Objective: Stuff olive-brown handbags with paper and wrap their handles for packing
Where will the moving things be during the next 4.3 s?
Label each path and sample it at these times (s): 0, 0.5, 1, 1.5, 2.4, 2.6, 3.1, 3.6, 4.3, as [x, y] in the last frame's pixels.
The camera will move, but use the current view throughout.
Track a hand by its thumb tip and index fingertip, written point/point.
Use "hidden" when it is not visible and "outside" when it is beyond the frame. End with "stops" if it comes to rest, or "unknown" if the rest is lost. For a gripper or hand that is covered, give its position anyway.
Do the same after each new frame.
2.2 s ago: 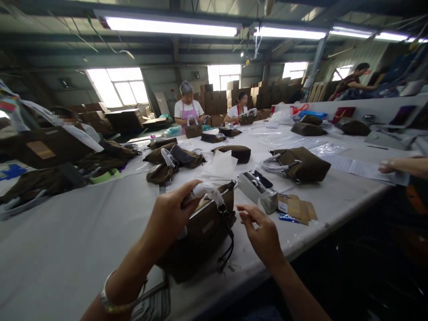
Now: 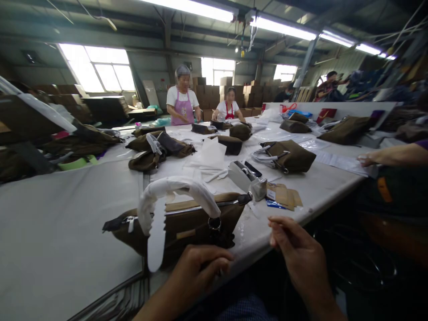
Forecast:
leopard-print flower charm with cords: [219, 201] [219, 201] [219, 246] [216, 242] [212, 241] [212, 239] [217, 240] stops
left hand: [230, 254]/[235, 260] [224, 256]/[221, 269] [207, 233]/[204, 220] [200, 230]/[206, 222] [201, 230]/[207, 221] [202, 229]/[208, 224] [195, 222]/[195, 221] [188, 220]/[188, 221] [194, 218]/[189, 219]
right hand: [270, 228]/[266, 223] [228, 257]/[222, 250] [240, 229]/[238, 228] [236, 228]/[233, 227] [227, 233]/[223, 233] [225, 230]/[221, 228] [243, 222]/[240, 219] [254, 229]/[248, 226] [234, 228]/[232, 222]

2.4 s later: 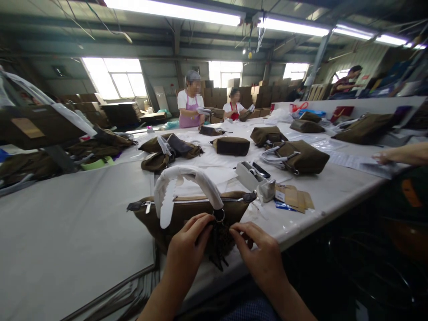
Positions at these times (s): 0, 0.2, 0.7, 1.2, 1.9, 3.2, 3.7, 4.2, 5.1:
left hand: [208, 226]/[214, 218] [210, 226]/[215, 221] [203, 218]/[202, 218] [197, 216]/[196, 217] [202, 214]/[197, 215] [204, 208]/[204, 209] [221, 226]/[221, 222] [227, 231]/[227, 233] [226, 233]/[229, 235]
right hand: [233, 231]/[230, 231] [232, 228]/[228, 225] [250, 220]/[246, 218] [260, 227]/[254, 224] [241, 226]/[239, 221] unknown

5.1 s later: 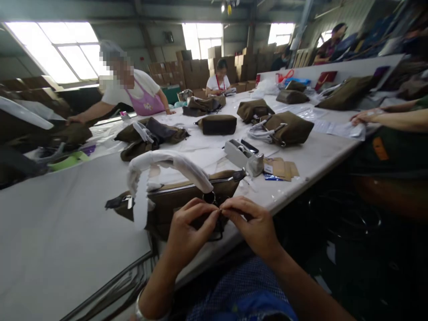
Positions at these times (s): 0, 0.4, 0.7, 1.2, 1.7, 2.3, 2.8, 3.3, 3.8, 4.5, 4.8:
white wrapping paper sheet: hidden hidden hidden hidden hidden hidden [199, 153] [202, 163] [262, 140] [224, 263] [213, 237]
leopard-print flower charm with cords: hidden hidden hidden hidden hidden [217, 218] [206, 216] hidden hidden [202, 215] [204, 218]
left hand: [216, 213]/[219, 215] [216, 214]/[219, 216] [216, 211]/[219, 213] [216, 212]/[219, 215] [216, 213]/[219, 216] [215, 232]/[207, 221] [207, 222]/[199, 209] unknown
right hand: [223, 210]/[220, 209] [222, 210]/[219, 210] [222, 208]/[219, 209] [224, 209]/[222, 208] [221, 210]/[218, 211] [226, 224]/[228, 212] [227, 216]/[221, 211] [209, 166]/[201, 160] [274, 144]/[272, 145] [230, 237]/[226, 234] [221, 224]/[215, 222]

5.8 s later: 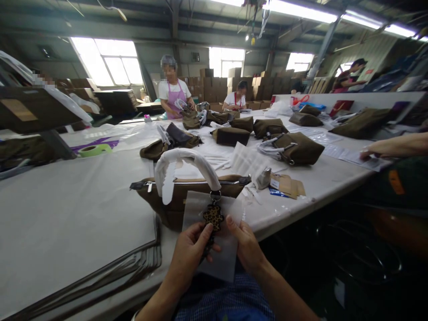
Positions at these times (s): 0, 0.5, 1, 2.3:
white wrapping paper sheet: [214, 235] [211, 231] [214, 234] [209, 214]
left hand: [215, 225]/[218, 230] [185, 222]/[183, 218] [213, 223]/[212, 214] [202, 229]/[202, 203]
right hand: [226, 218]/[217, 226] [218, 215]/[214, 211] [217, 217]/[214, 214] [213, 206]/[218, 227]

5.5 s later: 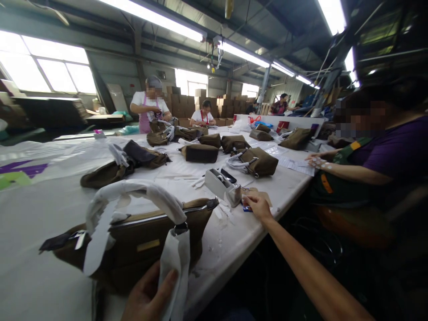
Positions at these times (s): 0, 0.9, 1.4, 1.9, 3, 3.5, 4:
white wrapping paper sheet: [175, 272] [171, 299] [171, 298] [182, 283] [172, 274] hidden hidden
left hand: [176, 266]/[178, 259] [178, 273]/[182, 257] [178, 272]/[187, 260] [184, 255]/[185, 247] [177, 287]/[166, 270] unknown
right hand: [241, 195]/[243, 199] [184, 249]/[193, 258] [192, 249]/[193, 262] [189, 290]/[189, 267] [227, 189]/[225, 186] [240, 175]/[238, 182] [239, 193]/[242, 198]

